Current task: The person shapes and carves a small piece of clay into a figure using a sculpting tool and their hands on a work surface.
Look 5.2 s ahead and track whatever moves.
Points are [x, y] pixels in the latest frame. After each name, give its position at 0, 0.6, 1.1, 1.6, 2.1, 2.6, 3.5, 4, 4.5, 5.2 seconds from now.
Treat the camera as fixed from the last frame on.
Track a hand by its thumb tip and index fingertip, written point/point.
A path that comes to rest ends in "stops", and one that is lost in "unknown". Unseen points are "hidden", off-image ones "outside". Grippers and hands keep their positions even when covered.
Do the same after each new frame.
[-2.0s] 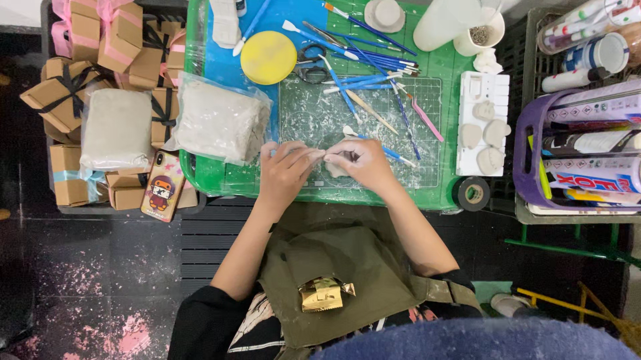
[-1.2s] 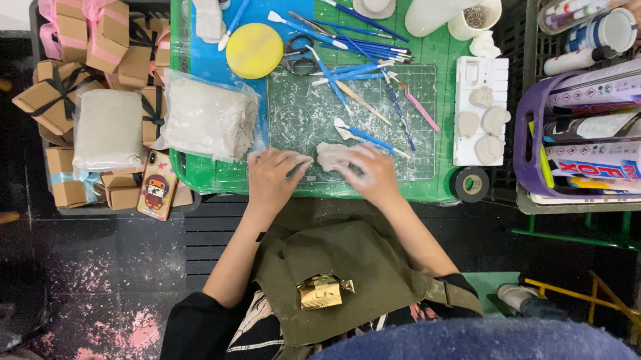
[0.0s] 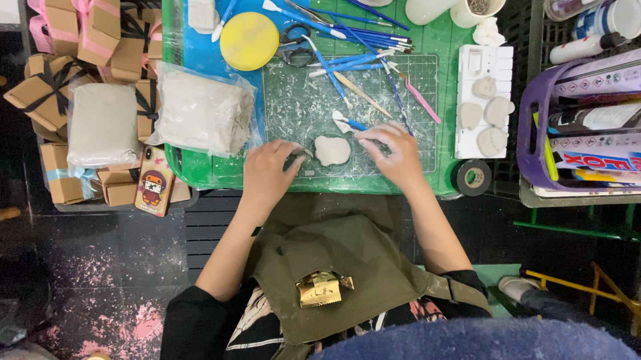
left hand: [302, 159]/[298, 149] [307, 155]/[307, 151] [307, 159]/[307, 154] [307, 161]/[304, 156] [311, 160]/[308, 155] [310, 162]/[310, 153] [315, 166]/[315, 157] [314, 170]/[312, 162] [314, 174]/[315, 162] [298, 160]/[297, 139]
right hand: [362, 143]/[360, 136] [365, 141]/[363, 136] [365, 141]/[364, 136] [365, 141]/[364, 136] [365, 140]/[363, 136] [365, 140]/[364, 137] [354, 148]/[348, 143] [329, 158]/[316, 150] [333, 157]/[324, 151] [327, 163]/[312, 156]

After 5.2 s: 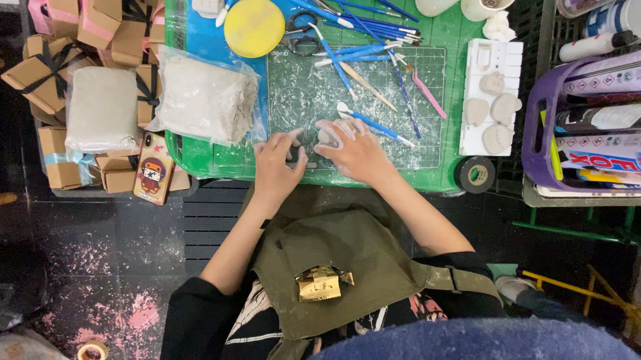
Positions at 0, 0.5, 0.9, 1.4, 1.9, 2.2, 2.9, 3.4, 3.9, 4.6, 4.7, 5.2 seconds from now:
blue sculpting tool with pointed white blade: [358, 124] [358, 124] [358, 124] [358, 124] [358, 124] [358, 124] [358, 124] [358, 124] [374, 130] stops
blue sculpting tool with flat white tip: [376, 125] [376, 125] [376, 125] [376, 125] [376, 125] [376, 125] [376, 125] [376, 125] [378, 127] [378, 126] [378, 122] [384, 110]
left hand: [303, 153]/[303, 132] [296, 148]/[297, 129] [299, 150]/[301, 136] [308, 156]/[315, 146] [312, 159]/[316, 149] [313, 162]/[317, 149] [310, 160]/[317, 143] [311, 158]/[316, 142] [321, 156]/[318, 148] [308, 135]/[308, 125] [305, 130]/[308, 117] [300, 130]/[310, 113]
right hand: [332, 157]/[317, 150] [328, 151]/[318, 145] [338, 143]/[327, 138] [339, 149]/[324, 142] [343, 153]/[329, 148] [342, 153]/[326, 145] [355, 148]/[337, 134] [366, 135]/[358, 125] [373, 133]/[379, 124] [379, 135]/[382, 126] [381, 132]/[383, 122] [380, 136]/[387, 122]

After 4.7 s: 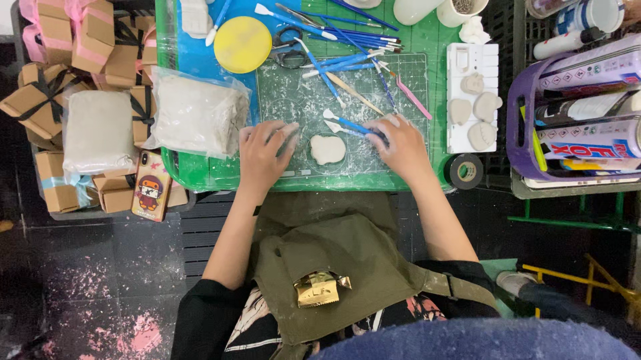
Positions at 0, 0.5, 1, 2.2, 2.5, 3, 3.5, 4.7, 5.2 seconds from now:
blue sculpting tool with pointed white blade: [361, 135] [361, 137] [358, 114] [346, 124] stops
blue sculpting tool with flat white tip: [360, 128] [366, 117] [371, 121] stops
left hand: [292, 140]/[294, 127] [288, 141]/[296, 123] [282, 136]/[284, 117] [225, 149]/[203, 136] [221, 144]/[206, 134] [217, 125]/[191, 100] [215, 123]/[201, 107] [297, 166]/[297, 157] [300, 162]/[292, 153]
right hand: [367, 138]/[367, 128] [366, 141]/[372, 128] [354, 123]/[348, 104] [376, 121]/[356, 115] [371, 111]/[358, 100] [235, 135]/[249, 127] [242, 129]/[252, 122] [311, 146]/[318, 138] [301, 154]/[298, 138]

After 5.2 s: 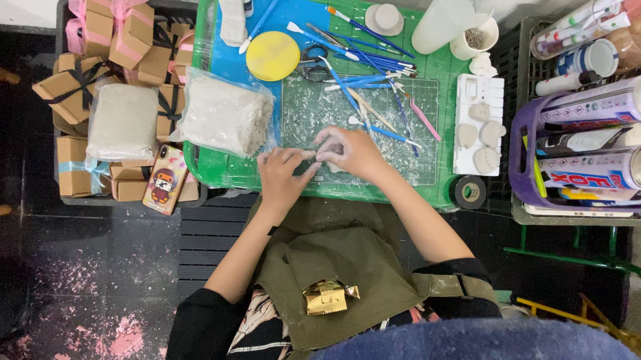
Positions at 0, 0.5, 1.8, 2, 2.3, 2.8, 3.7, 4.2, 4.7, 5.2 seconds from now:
left hand: [317, 166]/[311, 156] [315, 159]/[312, 158] [318, 167]/[319, 157] [321, 166]/[322, 160] [317, 167]/[318, 164] [319, 164]/[320, 160] [319, 162]/[319, 154] [318, 165]/[317, 150] [321, 160]/[322, 149] [323, 160]/[321, 144]
right hand: [318, 158]/[317, 143] [326, 154]/[322, 139] [329, 164]/[333, 161] [329, 166]/[332, 161] [351, 158]/[352, 151] stops

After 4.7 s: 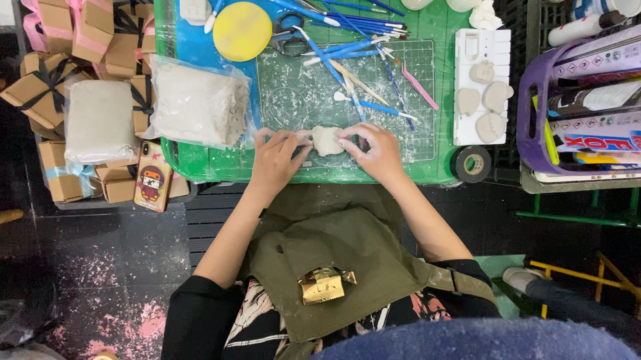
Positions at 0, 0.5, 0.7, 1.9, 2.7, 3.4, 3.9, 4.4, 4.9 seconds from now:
left hand: [309, 147]/[307, 135] [310, 146]/[305, 130] [305, 146]/[303, 130] [309, 167]/[296, 136] [306, 163]/[304, 142] [304, 127]/[307, 105] [296, 112]/[297, 90] [282, 115]/[285, 94] [265, 111]/[266, 89]
right hand: [340, 143]/[341, 137] [342, 143]/[344, 137] [348, 141]/[349, 134] [360, 134]/[358, 129] [340, 153]/[334, 144] [452, 57]/[446, 45] outside [392, 47]/[376, 32] [335, 145]/[317, 141]

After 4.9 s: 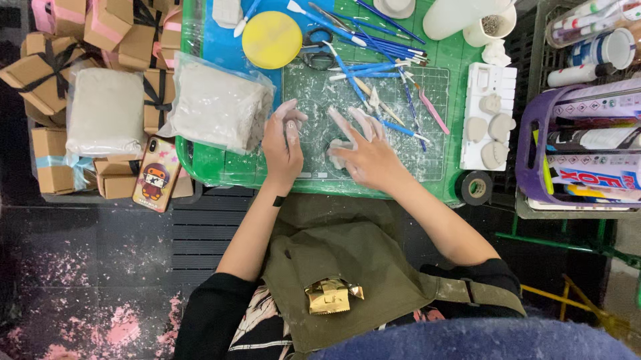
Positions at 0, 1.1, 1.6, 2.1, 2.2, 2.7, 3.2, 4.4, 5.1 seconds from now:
left hand: [289, 123]/[293, 102] [296, 124]/[295, 102] [295, 124]/[294, 103] [296, 123]/[295, 102] [296, 124]/[294, 101] [296, 123]/[294, 102] [295, 122]/[295, 102] [319, 174]/[325, 168] [316, 171]/[324, 158]
right hand: [349, 161]/[332, 155] [344, 159]/[332, 155] [343, 162]/[333, 158] [346, 165]/[333, 159] [345, 166]/[339, 164] [346, 161]/[336, 156] [350, 172]/[341, 169] [359, 166]/[338, 161] [362, 168]/[337, 156]

